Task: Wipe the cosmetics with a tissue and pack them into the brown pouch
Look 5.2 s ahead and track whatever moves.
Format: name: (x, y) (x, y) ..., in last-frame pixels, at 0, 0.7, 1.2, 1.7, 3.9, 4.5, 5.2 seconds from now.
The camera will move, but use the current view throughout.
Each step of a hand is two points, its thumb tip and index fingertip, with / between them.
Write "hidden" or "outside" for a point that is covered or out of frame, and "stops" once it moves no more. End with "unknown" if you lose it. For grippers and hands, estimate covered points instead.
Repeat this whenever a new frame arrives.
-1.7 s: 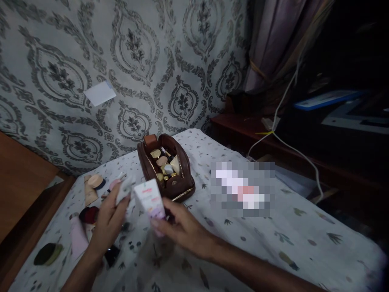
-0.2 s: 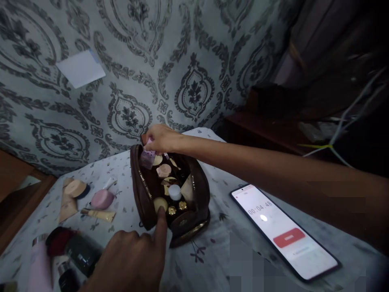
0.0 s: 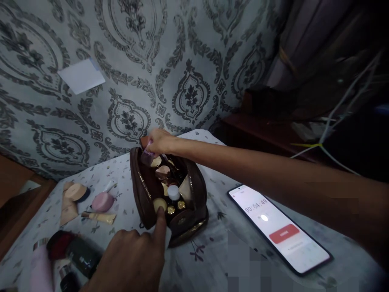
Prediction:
white and purple cream tube: (148, 154) (147, 148) (137, 120) (122, 139) hidden (143, 161) hidden
white tissue: (168, 237) (167, 236) (167, 236) (167, 234) (165, 230) (164, 236) outside
left hand: (143, 244)/(156, 208) (148, 241)/(159, 205) (151, 242)/(165, 204) (149, 242)/(161, 201) (149, 241)/(156, 208) (150, 251)/(161, 209) outside
right hand: (149, 152)/(148, 153) (145, 150)/(145, 149) (139, 131)/(139, 123) (135, 141)/(140, 131) unknown

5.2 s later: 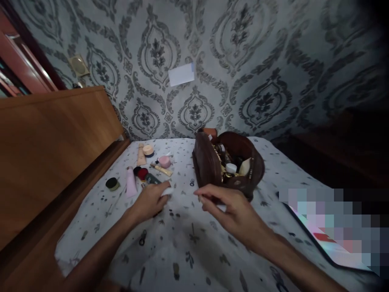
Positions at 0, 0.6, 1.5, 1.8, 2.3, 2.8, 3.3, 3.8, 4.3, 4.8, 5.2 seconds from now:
white tissue: (167, 191) (131, 172) (154, 181) (163, 189) (155, 181) (160, 192) (161, 193) (154, 188) (165, 190) (156, 191) (152, 194)
dark green bottle: (153, 179) (153, 179) (153, 179) (166, 195) (168, 194) (171, 197) (170, 200) (168, 193) (171, 192) (170, 189) (169, 193)
left hand: (164, 195)/(169, 196) (134, 176)/(131, 169) (152, 184)/(157, 178) (162, 191)/(164, 187) (155, 180)/(155, 174) (162, 187)/(162, 187) (164, 184)/(160, 193) (154, 182)/(154, 183) (175, 205)/(170, 187) (163, 201)/(160, 184) (162, 203)/(160, 189)
right hand: (200, 196)/(194, 198) (168, 217)/(162, 219) (166, 203)/(166, 193) (166, 198)/(165, 192) (168, 200)/(168, 196) (173, 201)/(173, 196) (174, 207)/(170, 201) (174, 199)/(177, 195) (174, 194)/(179, 197) (179, 188)/(180, 192) (175, 196)/(179, 194)

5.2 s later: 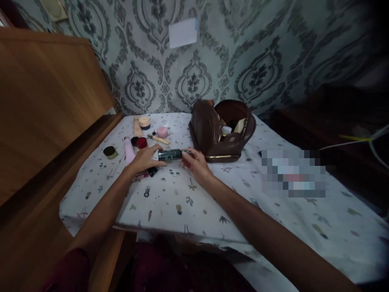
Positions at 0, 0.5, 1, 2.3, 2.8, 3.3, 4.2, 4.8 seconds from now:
white tissue: (156, 156) (157, 157) (158, 159) (169, 170) (171, 175) (163, 154) (176, 167) (204, 165)
dark green bottle: (171, 155) (180, 158) (172, 156) (183, 150) (183, 149) (179, 162) (182, 148) (225, 146)
left hand: (166, 163)/(163, 152) (180, 167)/(177, 150) (166, 163)/(162, 153) (188, 168)/(186, 158) (187, 167)/(182, 164) (170, 153)/(168, 143) (178, 147)/(176, 144) (218, 164)/(215, 153)
right hand: (181, 152)/(183, 153) (181, 153)/(182, 154) (181, 152)/(183, 153) (177, 156)/(175, 153) (177, 157)/(178, 155) (172, 165)/(174, 159) (179, 154)/(176, 150) (231, 141)/(228, 133)

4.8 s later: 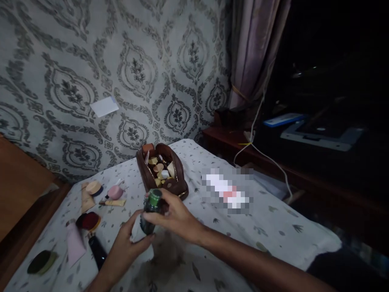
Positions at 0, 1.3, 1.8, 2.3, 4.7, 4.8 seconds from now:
white tissue: (141, 239) hidden hidden (176, 234) hidden (84, 246)
dark green bottle: (151, 211) (145, 149) (147, 154) (148, 154) hidden hidden
pink tube with silver cap: (75, 243) (75, 243) (75, 243) (75, 243) hidden (103, 243)
right hand: (143, 217)/(145, 200) (144, 151)/(144, 149) (149, 158)/(146, 156) (153, 158)/(150, 153) (117, 251)/(118, 242) (117, 253)/(119, 232)

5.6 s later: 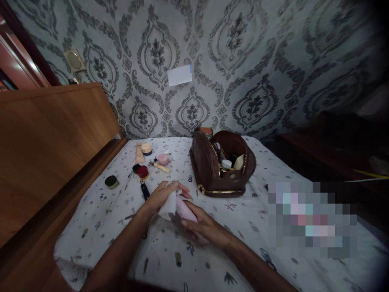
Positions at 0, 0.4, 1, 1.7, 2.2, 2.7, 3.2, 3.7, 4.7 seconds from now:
white tissue: (170, 205) (176, 204) (177, 204) (162, 190) (174, 201) (174, 201) (176, 206) (169, 204) (205, 226)
pink tube with silver cap: (187, 215) (191, 215) (192, 220) (178, 203) (182, 200) (191, 216) (180, 215) (188, 204) (207, 222)
left hand: (180, 181)/(188, 192) (178, 180)/(187, 180) (182, 185)/(179, 197) (161, 171)/(165, 174) (165, 176)/(179, 181) (178, 182)/(177, 189) (186, 192)/(188, 192) (172, 204)/(181, 196) (197, 226)/(212, 214)
right hand: (181, 220)/(173, 207) (181, 212)/(179, 205) (183, 219)/(180, 214) (182, 210)/(177, 199) (184, 206)/(177, 196) (186, 204)/(180, 198) (190, 201)/(191, 195) (196, 204)/(198, 201) (207, 226)/(205, 218)

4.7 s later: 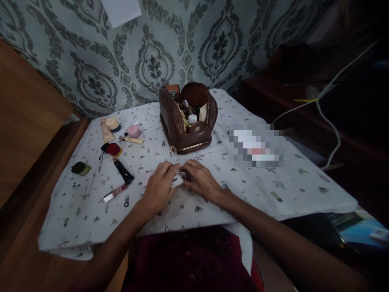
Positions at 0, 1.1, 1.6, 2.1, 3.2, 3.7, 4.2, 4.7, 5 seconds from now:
white tissue: (177, 179) (186, 169) (148, 170) (181, 171) (157, 169) (165, 172) (139, 181) (177, 186) (146, 190)
pink tube with silver cap: (181, 175) (156, 176) (165, 178) (155, 178) (167, 178) (169, 180) (162, 186) (153, 187) (162, 186)
left hand: (170, 181)/(181, 167) (182, 164)/(184, 164) (145, 171)/(149, 166) (175, 165)/(181, 158) (157, 168)/(159, 166) (161, 173)/(163, 167) (138, 178)/(141, 168) (178, 184)/(177, 178) (151, 190)/(152, 178)
right hand: (180, 179)/(178, 173) (182, 180)/(180, 177) (179, 181)/(177, 174) (183, 179)/(180, 177) (179, 184)/(179, 180) (180, 185)/(179, 181) (178, 190)/(176, 184) (179, 190)/(179, 186) (176, 191)/(174, 182)

